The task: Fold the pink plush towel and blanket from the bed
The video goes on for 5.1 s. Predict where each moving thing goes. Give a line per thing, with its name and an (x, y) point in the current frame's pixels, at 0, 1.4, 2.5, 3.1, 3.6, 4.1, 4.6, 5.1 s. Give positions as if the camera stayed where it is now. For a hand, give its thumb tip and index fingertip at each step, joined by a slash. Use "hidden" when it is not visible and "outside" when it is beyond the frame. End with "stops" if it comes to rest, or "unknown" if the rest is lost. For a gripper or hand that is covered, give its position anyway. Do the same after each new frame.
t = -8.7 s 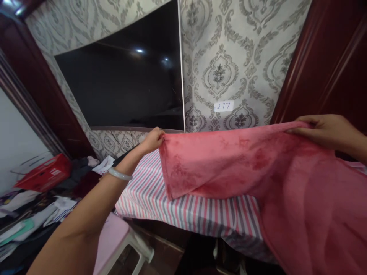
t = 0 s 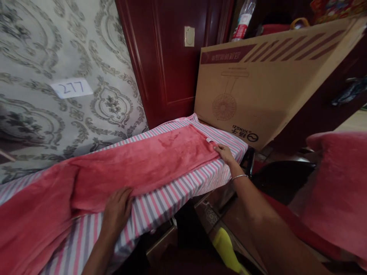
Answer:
pink plush towel: (103, 177) (105, 182) (112, 185) (115, 180) (116, 182) (113, 184) (113, 184) (116, 188)
left hand: (131, 198)/(132, 190) (128, 201)/(130, 193) (144, 204)/(151, 200) (147, 206)/(151, 199) (148, 206)/(150, 202) (148, 207)/(150, 204) (158, 199)/(162, 192) (159, 204)/(163, 196)
right hand: (213, 147)/(215, 150) (214, 148)/(215, 151) (225, 140)/(225, 139) (218, 147)/(219, 141) (196, 168)/(194, 161) (187, 166)/(187, 158) (188, 167)/(188, 160) (169, 176)/(166, 170)

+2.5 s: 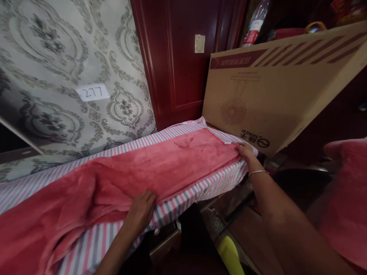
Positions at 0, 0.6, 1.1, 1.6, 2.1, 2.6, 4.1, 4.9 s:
pink plush towel: (123, 180) (126, 176) (126, 178) (124, 179) (124, 179) (126, 183) (135, 182) (140, 181)
left hand: (151, 201)/(158, 198) (153, 203)/(157, 197) (155, 204)/(157, 200) (154, 204)/(156, 202) (164, 198)/(168, 191) (165, 203)/(169, 195) (151, 150)/(150, 151) (154, 148)/(154, 148)
right hand: (234, 144)/(233, 143) (226, 151)/(227, 145) (203, 171)/(201, 163) (193, 168)/(193, 160) (195, 169)/(194, 162) (175, 176)/(172, 170) (165, 182)/(160, 177) (165, 183)/(159, 177)

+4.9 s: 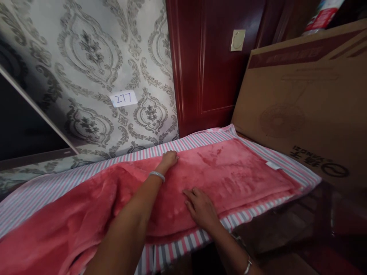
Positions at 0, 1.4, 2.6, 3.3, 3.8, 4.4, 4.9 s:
pink plush towel: (161, 195) (165, 176) (169, 170) (155, 182) (152, 183) (149, 186) (163, 193)
left hand: (177, 157)/(176, 156) (208, 145)/(205, 147) (222, 164)/(225, 155) (207, 208)/(212, 207) (203, 209)/(211, 206) (194, 215)/(204, 211) (204, 237)/(213, 225)
right hand: (188, 202)/(182, 193) (237, 180)/(233, 174) (236, 181)/(231, 174) (290, 180)/(289, 174) (294, 178)/(292, 176) (287, 175)/(287, 171) (288, 179)/(286, 180)

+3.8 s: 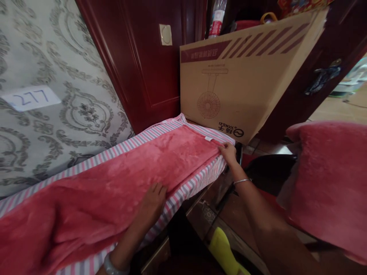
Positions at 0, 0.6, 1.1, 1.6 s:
pink plush towel: (100, 192) (98, 197) (117, 197) (118, 205)
left hand: (161, 195)/(168, 190) (154, 203)/(162, 196) (162, 216)/(169, 203) outside
right hand: (220, 147)/(220, 146) (216, 146)/(216, 143) (216, 149)/(217, 150) (165, 179)/(162, 175)

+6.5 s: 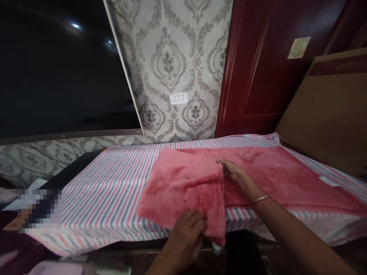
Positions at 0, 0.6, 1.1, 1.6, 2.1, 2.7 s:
pink plush towel: (227, 182) (165, 180) (162, 182) (142, 181) (140, 183) (161, 180)
left hand: (195, 236)/(210, 229) (71, 184)/(71, 188) (75, 200)/(69, 208) (73, 199)/(72, 205) (63, 203)/(62, 206) (64, 204)/(53, 208)
right hand: (217, 161)/(216, 157) (138, 119)/(139, 112) (128, 153)/(125, 147) unknown

